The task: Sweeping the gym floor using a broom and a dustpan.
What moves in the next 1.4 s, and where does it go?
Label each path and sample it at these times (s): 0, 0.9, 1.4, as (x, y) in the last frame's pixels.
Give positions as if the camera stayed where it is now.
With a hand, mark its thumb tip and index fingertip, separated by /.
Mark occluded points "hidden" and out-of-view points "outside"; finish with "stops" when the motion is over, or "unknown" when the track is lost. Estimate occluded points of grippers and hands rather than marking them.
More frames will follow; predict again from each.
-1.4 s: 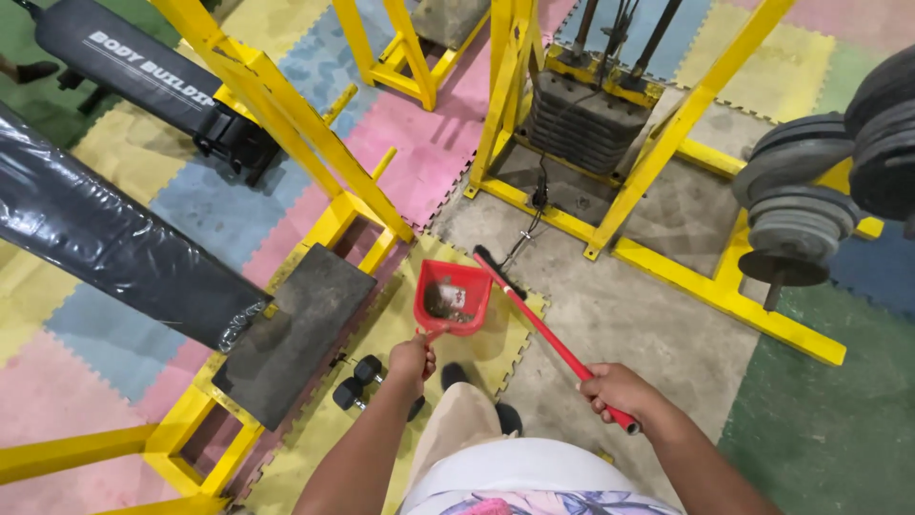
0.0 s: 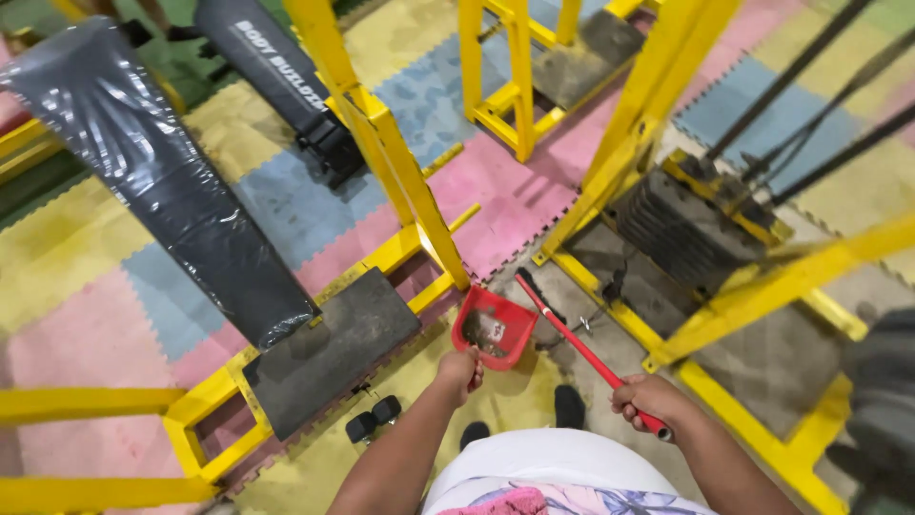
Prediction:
red-handled broom with black bristles: (586, 351) (585, 325) (575, 315)
left hand: (475, 347)/(477, 357) (508, 372)/(516, 382) (525, 387)/(528, 392)
right hand: (613, 397)/(615, 395) (636, 358)/(624, 347) (624, 338)/(613, 331)

